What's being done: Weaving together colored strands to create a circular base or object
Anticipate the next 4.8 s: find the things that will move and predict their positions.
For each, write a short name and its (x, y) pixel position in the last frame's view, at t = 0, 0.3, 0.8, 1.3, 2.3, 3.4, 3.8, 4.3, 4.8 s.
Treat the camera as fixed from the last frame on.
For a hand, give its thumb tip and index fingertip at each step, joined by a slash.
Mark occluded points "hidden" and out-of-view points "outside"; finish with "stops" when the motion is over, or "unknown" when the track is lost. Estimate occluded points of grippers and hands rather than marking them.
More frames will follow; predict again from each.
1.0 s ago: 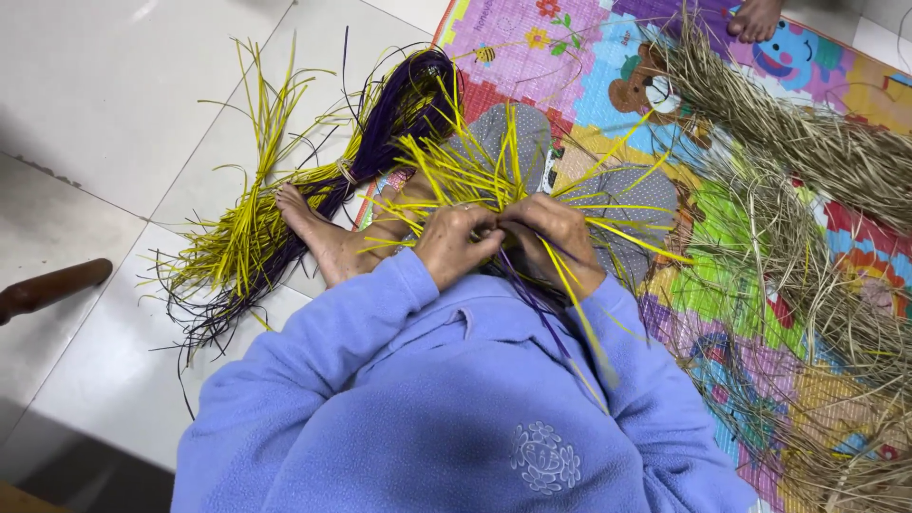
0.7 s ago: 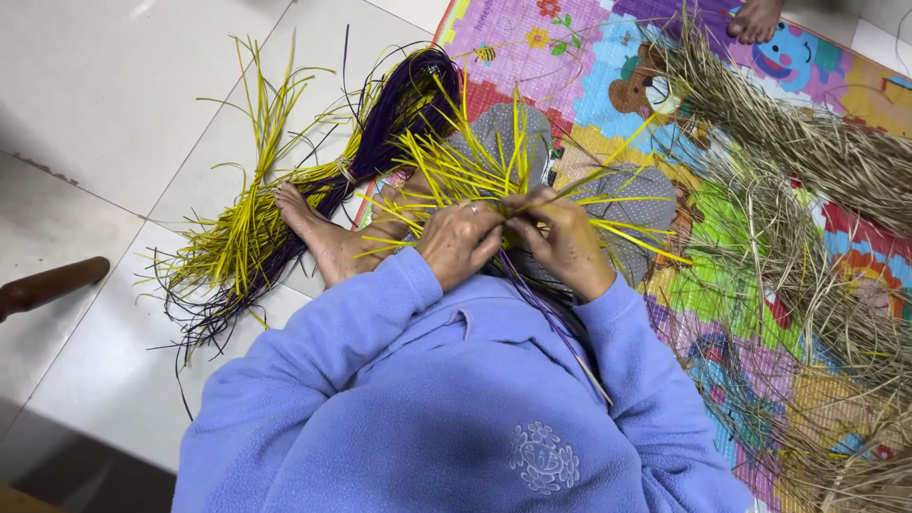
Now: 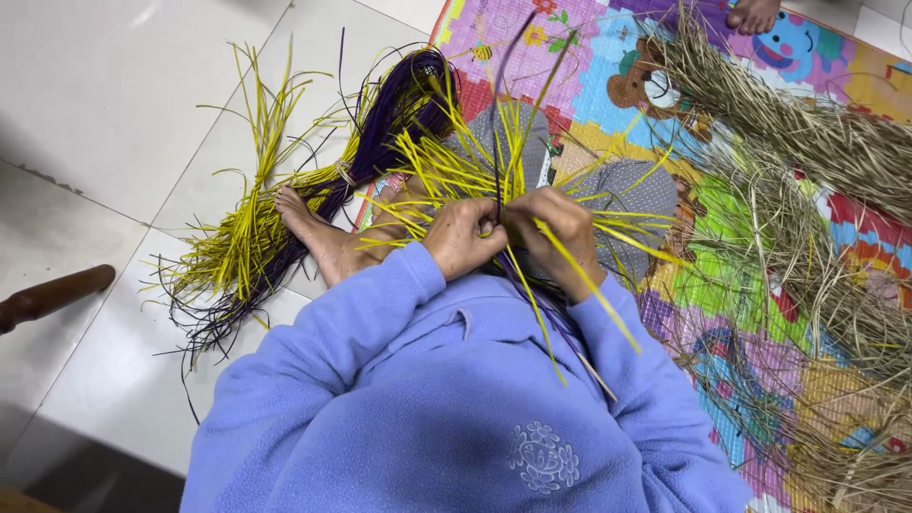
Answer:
left hand: (499, 233)/(493, 231) (504, 225)/(497, 224) (509, 233)/(495, 234) (507, 228)/(502, 229) (506, 229)/(510, 221) (503, 225)/(490, 224) (507, 231)/(501, 225) (505, 224)/(492, 223) (507, 242)/(501, 236)
right hand: (512, 211)/(506, 212) (515, 218)/(513, 207) (521, 218)/(511, 219) (514, 219)/(513, 200) (516, 224)/(519, 210) (514, 246)/(509, 243) (512, 232)/(509, 209) (545, 230)/(532, 230) (456, 297)/(450, 300)

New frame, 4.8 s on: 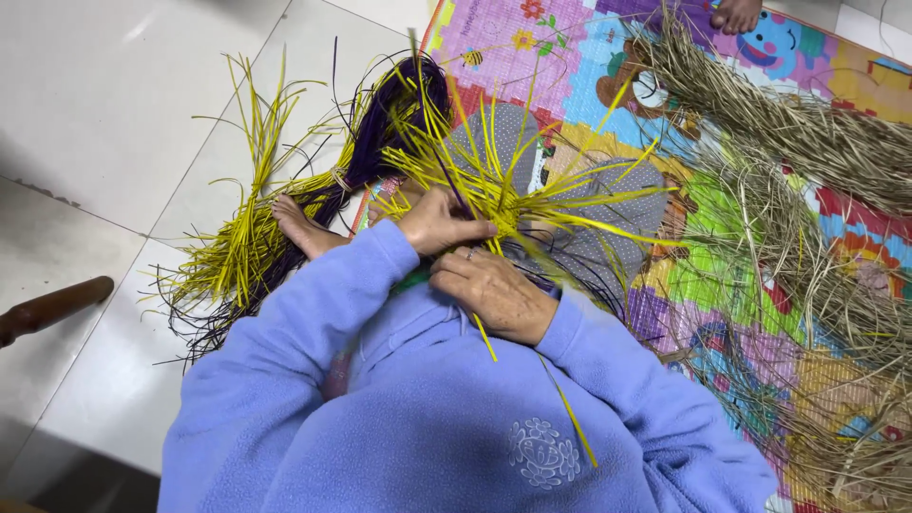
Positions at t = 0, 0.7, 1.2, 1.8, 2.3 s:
yellow and purple woven base with radiating strands: (502, 222) (510, 224) (502, 225) (480, 224) (488, 221)
left hand: (497, 233)/(491, 227) (508, 229)/(497, 230) (477, 239)/(475, 237) (464, 234)/(469, 235) (478, 233)/(480, 233)
right hand: (445, 284)/(440, 288) (427, 298)/(419, 299) (449, 309)/(423, 310) (503, 244)/(496, 227) (495, 221)/(492, 218)

